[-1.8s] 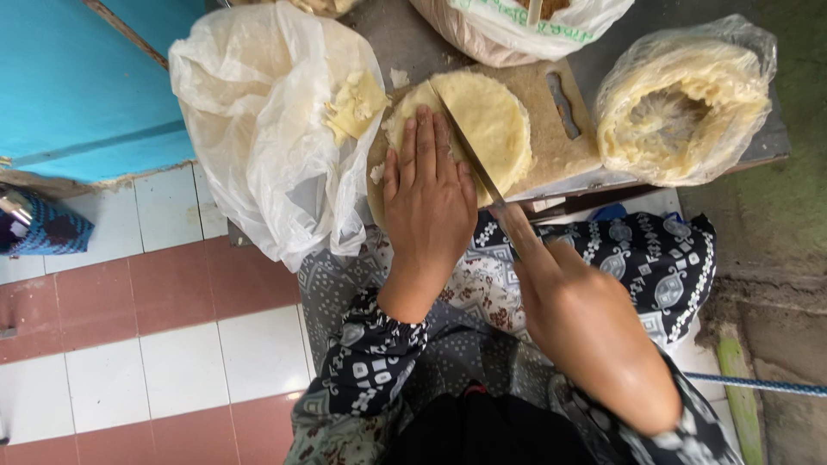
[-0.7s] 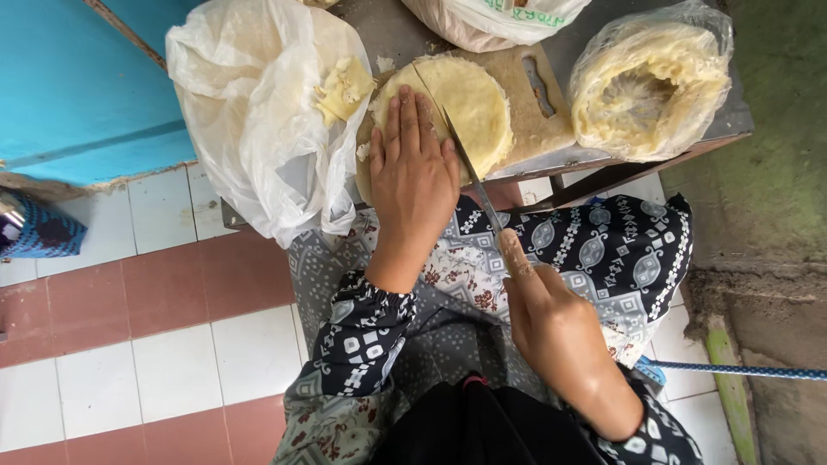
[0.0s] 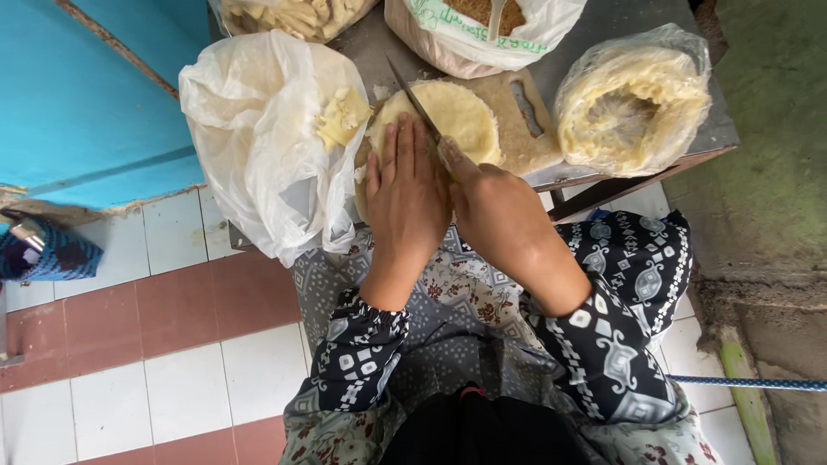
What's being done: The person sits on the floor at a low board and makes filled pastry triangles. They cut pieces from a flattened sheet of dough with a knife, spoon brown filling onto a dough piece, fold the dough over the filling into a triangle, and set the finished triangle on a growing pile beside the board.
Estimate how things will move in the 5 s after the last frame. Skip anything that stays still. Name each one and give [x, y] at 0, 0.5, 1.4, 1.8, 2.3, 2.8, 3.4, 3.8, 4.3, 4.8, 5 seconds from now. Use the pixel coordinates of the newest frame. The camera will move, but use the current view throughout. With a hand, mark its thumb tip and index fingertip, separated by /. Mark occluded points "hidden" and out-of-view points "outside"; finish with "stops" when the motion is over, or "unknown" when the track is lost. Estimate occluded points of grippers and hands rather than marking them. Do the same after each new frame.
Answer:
green-handled kitchen knife: [430, 128] [457, 168] [474, 202] [540, 239] [485, 154] [477, 156] [676, 240] [673, 269] [677, 271] [664, 263] [655, 262]
stack of dough sheets: [446, 123] [448, 134] [448, 134] [436, 138] [416, 148] [388, 168] [400, 128] [462, 172] [462, 136] [450, 116] [457, 158]
left hand: [440, 168]/[415, 120] [443, 166]/[415, 118] [442, 167]/[413, 118] [413, 126]/[400, 107] [409, 122]/[387, 96] [371, 155]/[359, 127] [420, 129]/[439, 111] [479, 147]/[474, 140] [447, 137]/[471, 97] [446, 130]/[461, 98] [445, 151]/[460, 146]
right hand: [461, 194]/[451, 145] [485, 231]/[476, 178] [503, 281]/[499, 229] [566, 315]/[577, 257] [514, 199]/[504, 172] [504, 206]/[501, 170] [699, 324]/[699, 271] [697, 349]/[700, 303] [698, 350]/[700, 303] [687, 345]/[686, 295] [681, 341]/[679, 293]

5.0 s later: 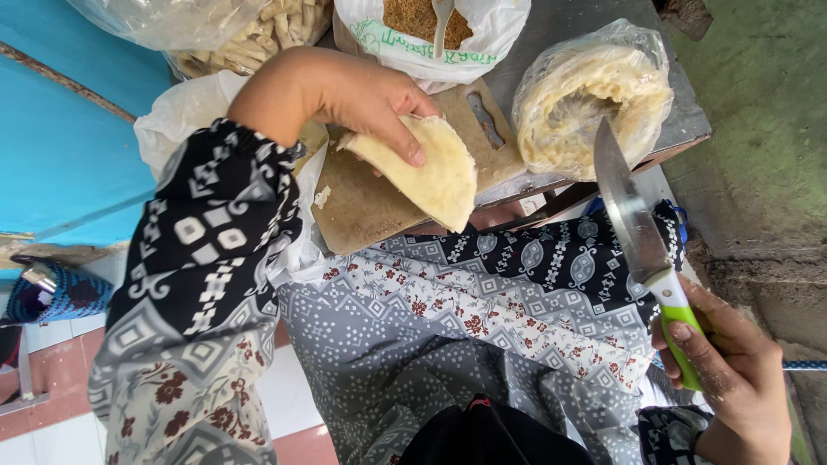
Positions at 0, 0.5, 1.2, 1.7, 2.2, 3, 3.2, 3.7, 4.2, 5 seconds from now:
green-handled kitchen knife: [649, 252] [634, 260] [625, 260] [623, 249] [541, 220] [401, 200] [388, 190] [396, 200] [363, 152] [373, 146]
stack of dough sheets: [426, 168] [426, 151] [419, 158] [420, 139] [395, 152] [381, 159] [380, 161] [389, 154] hidden hidden
left hand: [412, 163]/[431, 154] [412, 144]/[425, 133] [404, 151]/[410, 110] [414, 132]/[413, 106] [364, 159]/[344, 144] [379, 197]/[336, 118] [335, 170]/[307, 117] [364, 158]/[343, 124] [382, 174]/[364, 133] [384, 169]/[366, 129]
right hand: [682, 334]/[676, 283] [668, 333]/[662, 287] [660, 332]/[654, 286] [659, 318]/[653, 272] [578, 294]/[573, 241] [438, 276]/[433, 214] [422, 272]/[418, 205] [437, 284]/[422, 207] [410, 236]/[396, 162] [423, 229]/[406, 178]

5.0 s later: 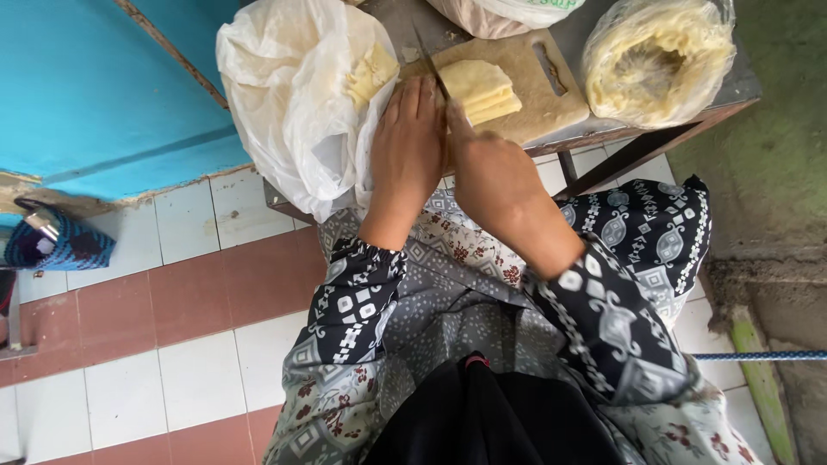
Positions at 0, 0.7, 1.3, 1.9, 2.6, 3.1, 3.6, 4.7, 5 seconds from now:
green-handled kitchen knife: [441, 88] [441, 83] [777, 18] outside stops
stack of dough sheets: hidden hidden [425, 121] [397, 114] [376, 10] stops
stack of dough sheets: [481, 92] [481, 92] [481, 92] [481, 92] [458, 82] [453, 87] [474, 48] [411, 9] [411, 9]
thin bunch of dough wedges: hidden hidden hidden hidden hidden hidden [411, 91] [434, 99] [427, 107]
left hand: [441, 117]/[427, 77] [444, 106]/[427, 71] [441, 136]/[413, 98] [418, 113]/[402, 94] [429, 94]/[431, 97] [437, 99]/[433, 81] [388, 94]/[405, 79] [424, 103]/[430, 98] [395, 99]/[408, 103]
right hand: [474, 178]/[465, 125] [470, 165]/[461, 106] [759, 110]/[783, 55] outside [480, 111]/[472, 72] [468, 100]/[469, 68] [490, 32]/[483, 20] [446, 105]/[446, 93] [464, 102]/[459, 94]

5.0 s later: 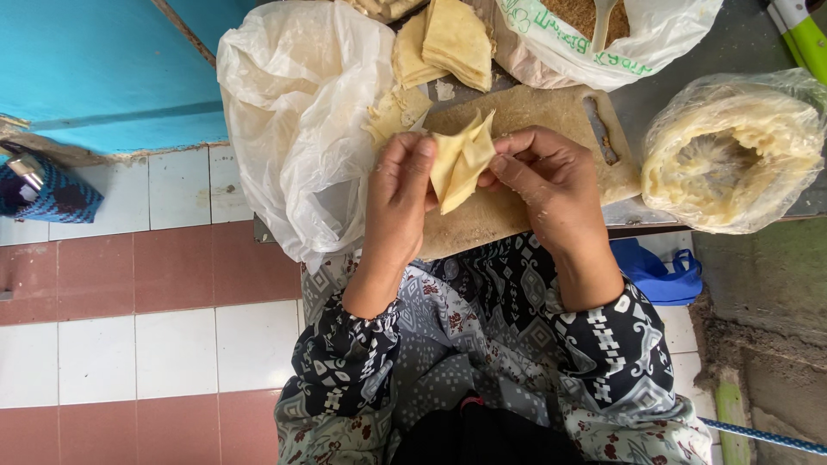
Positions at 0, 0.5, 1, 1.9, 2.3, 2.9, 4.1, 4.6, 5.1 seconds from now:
thin bunch of dough wedges: [457, 161] [440, 108] [444, 126] [418, 103] stops
thin dough wedge: hidden hidden hidden [497, 210] [476, 173] [479, 172] [479, 165] [495, 209] [486, 255]
left hand: [422, 145]/[436, 149] [412, 82]/[413, 84] [438, 101]/[435, 91] [472, 197]/[475, 186] [452, 172]/[447, 140] [449, 167]/[442, 133] [450, 152]/[446, 146] [494, 195]/[489, 152] [488, 257]/[501, 188]
right hand: [500, 161]/[495, 150] [617, 133]/[615, 132] [489, 169]/[508, 124] [513, 192]/[505, 159] [698, 193]/[689, 167] [684, 172]/[663, 163] [540, 183]/[520, 171] [519, 182]/[595, 70] [518, 245]/[578, 141]

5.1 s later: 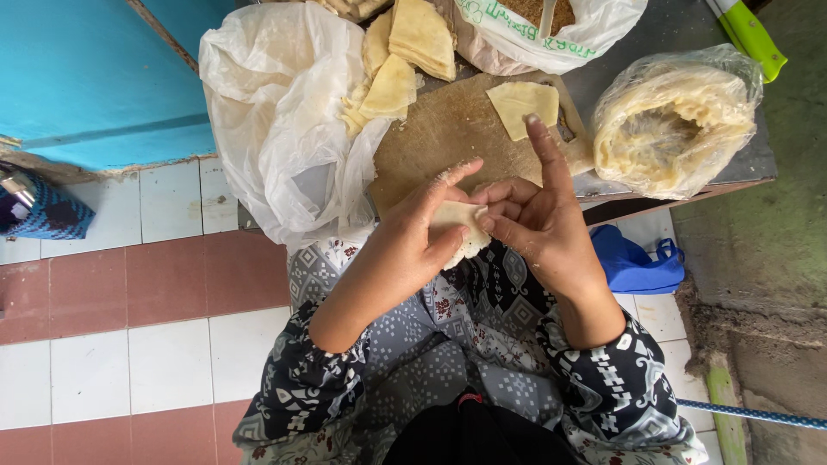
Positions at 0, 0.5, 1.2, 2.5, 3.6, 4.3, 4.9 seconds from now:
white plastic spoon: [547, 18] [547, 18] [547, 18] outside [550, 1] [538, 93] [477, 161]
thin dough wedge: [460, 230] [455, 155] [445, 154] [455, 157] stops
left hand: [463, 231]/[469, 163] [446, 164]/[422, 89] [427, 170]/[409, 146] [434, 172]/[424, 160] [425, 176]/[415, 146] [422, 172]/[406, 136] [425, 172]/[395, 124]
right hand: [491, 220]/[542, 119] [509, 160]/[500, 109] [485, 155]/[462, 120] [565, 26]/outside outside [593, 90]/[592, 93] [519, 196]/[516, 183]

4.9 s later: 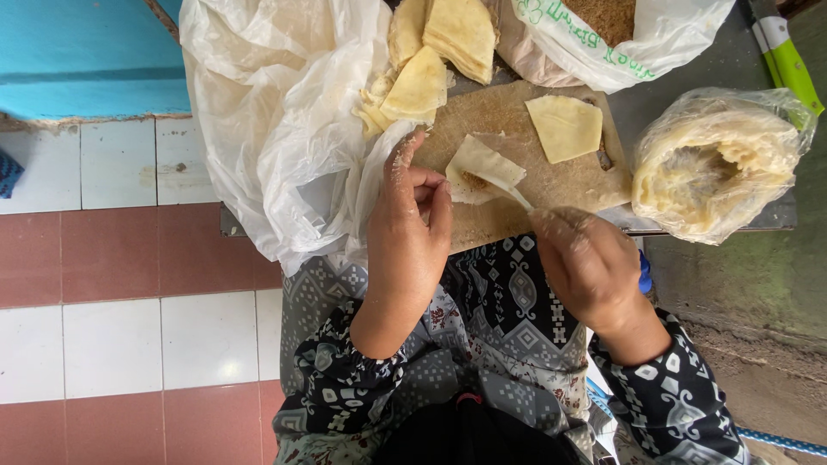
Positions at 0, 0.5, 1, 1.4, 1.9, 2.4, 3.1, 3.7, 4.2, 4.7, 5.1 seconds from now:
white plastic spoon: [504, 185] [540, 169] [571, 91] [597, 26] stops
thin dough wedge: [483, 172] [484, 170] [483, 172] [476, 172] [470, 170] [471, 174] [467, 165] [466, 166] [464, 170] [457, 168] [461, 164]
left hand: [443, 188]/[419, 135] [448, 186]/[428, 124] [463, 193]/[446, 141] [461, 194]/[459, 182] [462, 194]/[457, 172] [459, 200]/[459, 181] [464, 199]/[459, 187] [461, 181]/[457, 173] [468, 151]/[463, 142] unknown
right hand: [542, 225]/[544, 215] [569, 195]/[600, 203] [638, 39]/outside [506, 173]/[522, 105] [493, 175]/[502, 94] [504, 201]/[488, 173] [487, 183]/[498, 173] [479, 191]/[485, 177] [478, 192]/[484, 176] [476, 192]/[480, 180] [477, 185]/[484, 175]

